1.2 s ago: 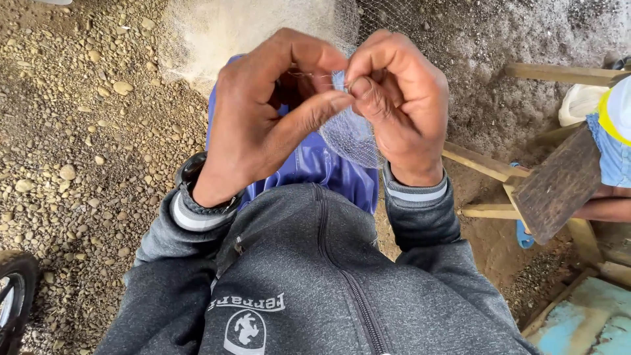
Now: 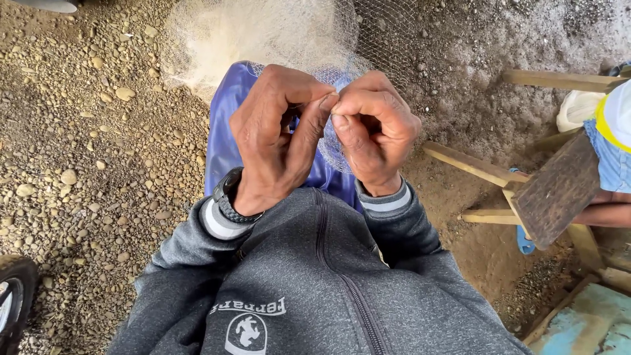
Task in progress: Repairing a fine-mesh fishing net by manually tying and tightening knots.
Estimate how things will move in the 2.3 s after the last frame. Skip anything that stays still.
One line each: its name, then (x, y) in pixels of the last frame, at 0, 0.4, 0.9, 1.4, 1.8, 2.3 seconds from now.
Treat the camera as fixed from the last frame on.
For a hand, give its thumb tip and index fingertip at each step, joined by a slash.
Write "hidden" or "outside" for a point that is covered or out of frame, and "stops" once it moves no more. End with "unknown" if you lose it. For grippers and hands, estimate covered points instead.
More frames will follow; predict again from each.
white fine-mesh fishing net: (333, 89) (323, 92) (333, 98) (334, 92) (331, 92) (316, 92)
left hand: (329, 98)/(327, 97) (307, 82)/(303, 88) (343, 100)/(331, 79) (331, 97)/(327, 97) (330, 107)/(325, 110) (298, 80)/(294, 80)
right hand: (340, 113)/(335, 112) (355, 105)/(334, 87) (350, 86)/(348, 87) (342, 112)/(345, 106) (343, 119)/(337, 121) (336, 106)/(335, 68)

